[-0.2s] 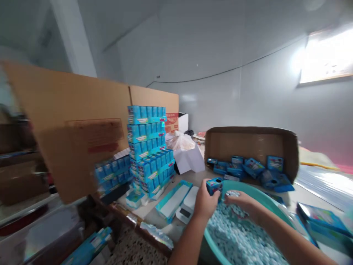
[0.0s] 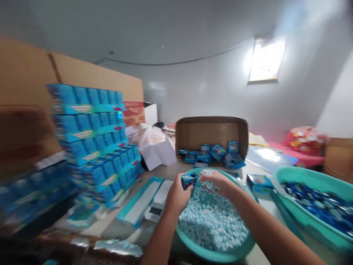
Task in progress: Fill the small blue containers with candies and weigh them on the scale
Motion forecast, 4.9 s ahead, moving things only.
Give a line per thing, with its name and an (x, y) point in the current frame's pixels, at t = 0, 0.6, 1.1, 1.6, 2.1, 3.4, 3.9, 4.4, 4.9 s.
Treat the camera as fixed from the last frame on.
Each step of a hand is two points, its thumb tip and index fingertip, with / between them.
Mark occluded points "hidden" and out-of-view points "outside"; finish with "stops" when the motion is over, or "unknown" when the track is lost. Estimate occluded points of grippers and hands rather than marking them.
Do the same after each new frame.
small blue candy container: (189, 180) (199, 191) (199, 190) (199, 191) (200, 192) (198, 190) (198, 190) (196, 188) (194, 188)
handful of blue and white candies: (208, 180) (205, 175) (204, 175) (204, 175) (203, 180) (204, 180) (202, 178) (197, 174) hidden
left hand: (190, 186)/(186, 175) (200, 201)/(200, 188) (197, 199)/(197, 187) (198, 199)/(197, 186) (198, 200)/(197, 188) (199, 197)/(200, 181) (196, 194)/(201, 181) (195, 194)/(203, 186) (193, 192)/(194, 171)
right hand: (200, 178)/(201, 178) (200, 167)/(203, 166) (199, 167)/(203, 166) (201, 168)/(205, 167) (200, 170)/(204, 170) (205, 165)/(206, 171) (204, 165)/(205, 172) (200, 166)/(201, 173) (199, 167)/(200, 174)

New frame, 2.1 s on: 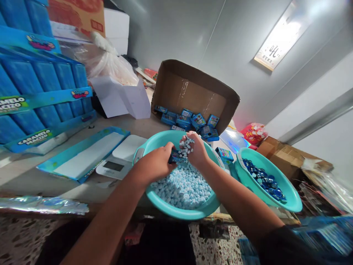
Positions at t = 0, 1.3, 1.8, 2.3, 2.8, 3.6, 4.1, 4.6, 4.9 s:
small blue candy container: (178, 157) (178, 154) (177, 154) (174, 152) (173, 151) (172, 149) (171, 148) (168, 143) (167, 142)
handful of blue and white candies: (186, 145) (189, 146) (188, 143) (184, 137) hidden hidden hidden hidden hidden
left hand: (173, 164)/(175, 152) (177, 161)/(181, 145) (173, 158)/(182, 146) (172, 158)/(182, 151) (170, 155)/(176, 134) (169, 153)/(162, 125) (168, 152)/(163, 126) (167, 147)/(159, 125) (167, 147)/(159, 124)
right hand: (188, 134)/(190, 136) (196, 129)/(194, 137) (196, 129)/(194, 138) (191, 129)/(188, 137) (190, 129)/(186, 138) (183, 135)/(172, 129) (178, 142)/(176, 145) (164, 194)/(168, 167) (168, 178)/(173, 156)

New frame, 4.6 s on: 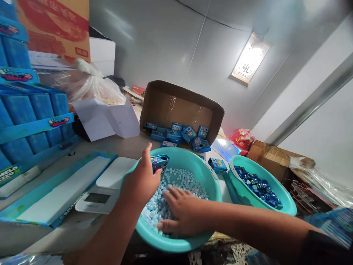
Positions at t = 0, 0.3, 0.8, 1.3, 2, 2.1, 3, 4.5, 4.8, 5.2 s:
small blue candy container: (159, 163) (158, 162) (159, 160) (159, 162) (172, 175) (172, 176) (168, 177) (166, 170) (165, 170) (161, 166)
handful of blue and white candies: hidden hidden (158, 196) (161, 186) (182, 157) (181, 158) (181, 163) (179, 164) (176, 164) hidden
left hand: (158, 167)/(149, 145) (158, 167)/(148, 145) (157, 165)/(154, 148) (157, 167)/(156, 151) (171, 184)/(177, 167) (170, 184)/(176, 168) (166, 182)/(171, 174) (170, 176)/(164, 155) (169, 175)/(164, 155) (162, 171)/(158, 155)
right hand: (158, 223)/(161, 189) (162, 202)/(166, 174) (142, 204)/(147, 187) (152, 202)/(155, 192) (181, 146)/(182, 148) (181, 146)/(182, 148) (183, 150)/(181, 152) (185, 147)/(183, 159) (185, 146)/(181, 156) (172, 154)/(172, 155)

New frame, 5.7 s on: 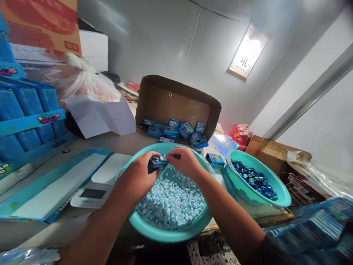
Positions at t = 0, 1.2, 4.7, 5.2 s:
right hand: (166, 157)/(164, 160) (163, 155)/(164, 153) outside unknown

